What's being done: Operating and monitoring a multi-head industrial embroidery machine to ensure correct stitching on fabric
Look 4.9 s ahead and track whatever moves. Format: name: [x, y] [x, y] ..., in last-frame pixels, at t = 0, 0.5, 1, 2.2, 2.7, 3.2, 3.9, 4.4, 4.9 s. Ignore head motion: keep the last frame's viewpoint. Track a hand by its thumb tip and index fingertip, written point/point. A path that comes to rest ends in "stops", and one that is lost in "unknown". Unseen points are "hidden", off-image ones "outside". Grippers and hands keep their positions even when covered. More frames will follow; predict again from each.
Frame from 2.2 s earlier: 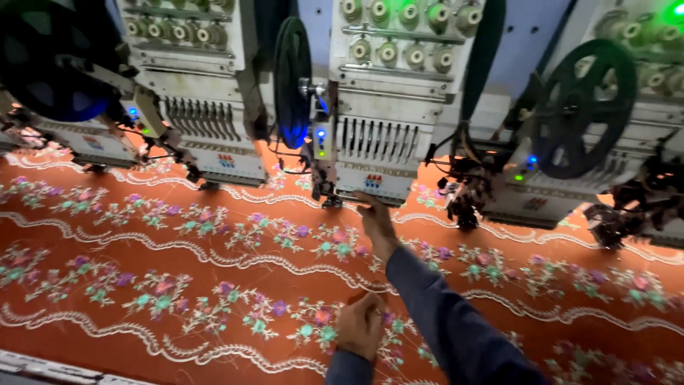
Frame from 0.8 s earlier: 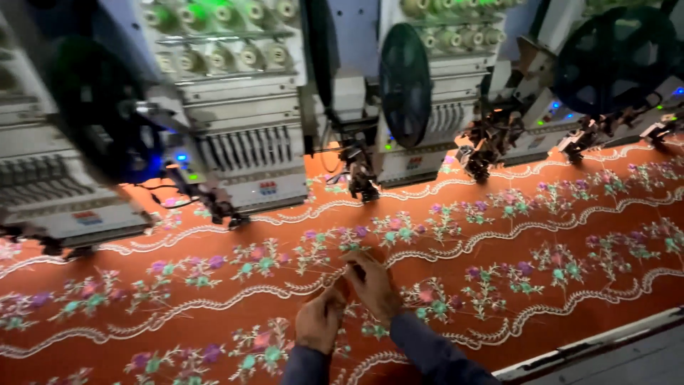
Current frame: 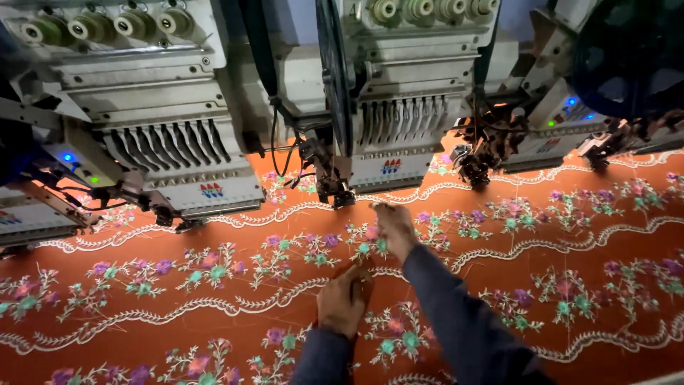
left hand: [357, 284]/[368, 283] [360, 281]/[369, 279] [372, 282]/[373, 276] [356, 251]/[366, 247] [368, 269]/[374, 270] [366, 271]/[371, 270] [368, 274]/[372, 277] [371, 283]/[373, 276] [370, 283]/[369, 282]
right hand: [373, 206]/[376, 208] [372, 198]/[385, 199] [370, 197]/[390, 203] [373, 269]/[370, 273] [363, 196]/[371, 202] [365, 196]/[357, 189] [366, 199]/[357, 192] [367, 202]/[358, 193] [371, 236]/[371, 216]

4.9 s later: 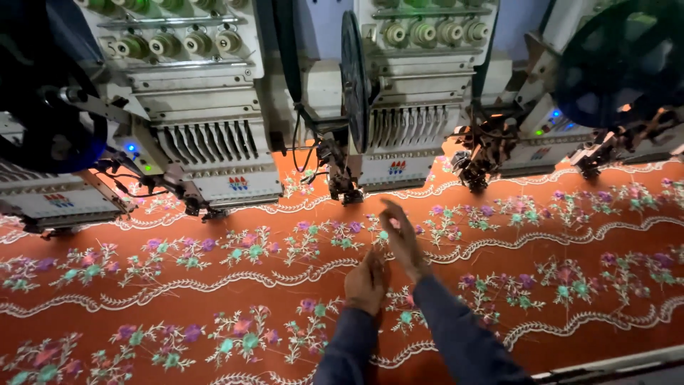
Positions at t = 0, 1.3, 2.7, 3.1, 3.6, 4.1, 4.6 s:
left hand: [378, 265]/[378, 264] outside unknown
right hand: [381, 220]/[381, 203] outside unknown

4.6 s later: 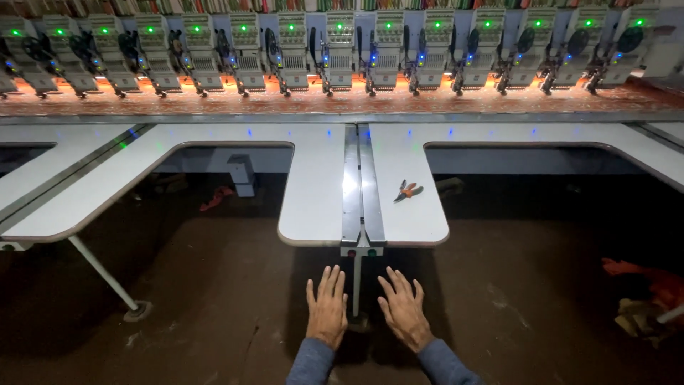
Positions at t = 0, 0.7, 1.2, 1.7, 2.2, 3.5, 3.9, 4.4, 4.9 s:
left hand: [344, 297]/[343, 272] [342, 296]/[338, 274] [340, 291]/[337, 273] [337, 291]/[333, 273] [335, 290]/[331, 271] [333, 294]/[334, 274] stops
right hand: [380, 298]/[379, 280] [368, 290]/[369, 273] [355, 287]/[357, 271] [342, 286]/[345, 268] [337, 285]/[340, 267] [337, 283]/[341, 268] [337, 282]/[343, 267] [337, 284]/[341, 270] [349, 281]/[356, 268]

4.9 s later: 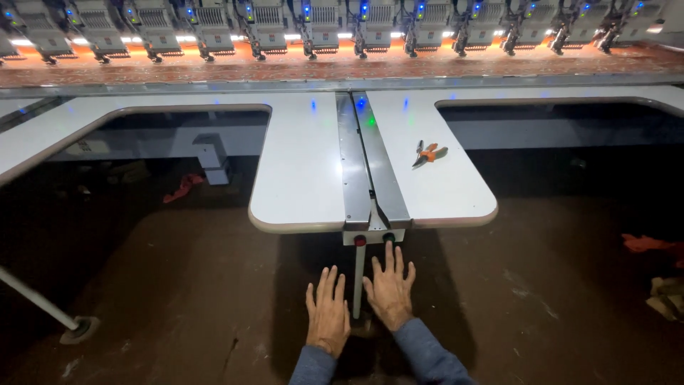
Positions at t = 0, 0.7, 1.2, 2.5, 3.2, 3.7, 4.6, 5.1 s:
left hand: [343, 303]/[343, 276] [340, 312]/[341, 286] [328, 315]/[329, 291] [414, 255]/[420, 204] [651, 177]/[677, 125] outside [652, 61]/[660, 39] [640, 41]/[639, 31]
right hand: [366, 278]/[374, 258] [355, 277]/[367, 264] [342, 281]/[352, 262] [450, 232]/[453, 212] outside outside [670, 46]/[674, 41] [642, 39]/[647, 32]

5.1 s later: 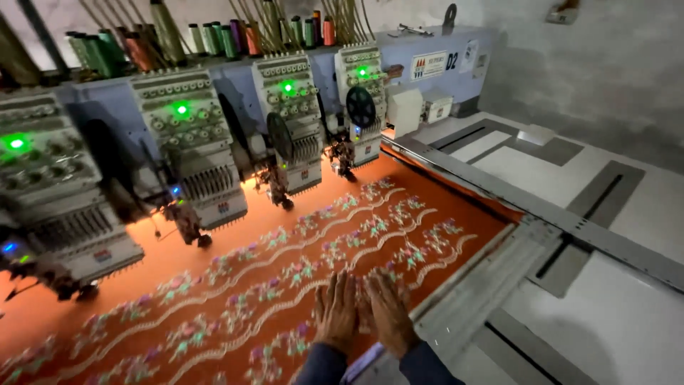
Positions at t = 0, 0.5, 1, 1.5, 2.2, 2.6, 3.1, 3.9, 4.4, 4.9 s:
left hand: [358, 303]/[350, 276] [329, 302]/[324, 274] [327, 293]/[303, 270] [319, 299]/[305, 271] [319, 293]/[308, 271] [323, 299]/[309, 272] [322, 301]/[310, 271] [321, 301]/[308, 271] [318, 298]/[305, 270] [317, 291]/[313, 270]
right hand: [360, 301]/[364, 276] [344, 293]/[351, 271] [328, 264]/[332, 245] [325, 210]/[334, 206] [328, 210]/[336, 203] [320, 208]/[333, 203] [332, 207]/[336, 206] [301, 199]/[301, 196] [277, 185]/[297, 199] [290, 209]/[300, 212]

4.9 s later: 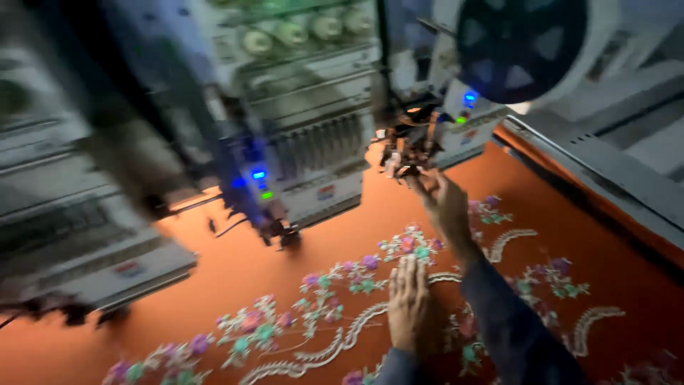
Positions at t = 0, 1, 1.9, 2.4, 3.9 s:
left hand: [424, 291]/[422, 265] [277, 290]/[269, 264] [274, 276]/[268, 253] [248, 207]/[256, 198] [261, 202]/[262, 189]
right hand: [410, 184]/[417, 186] [255, 202]/[275, 208] [236, 174]/[277, 208] [219, 180]/[281, 199] [247, 180]/[275, 197]

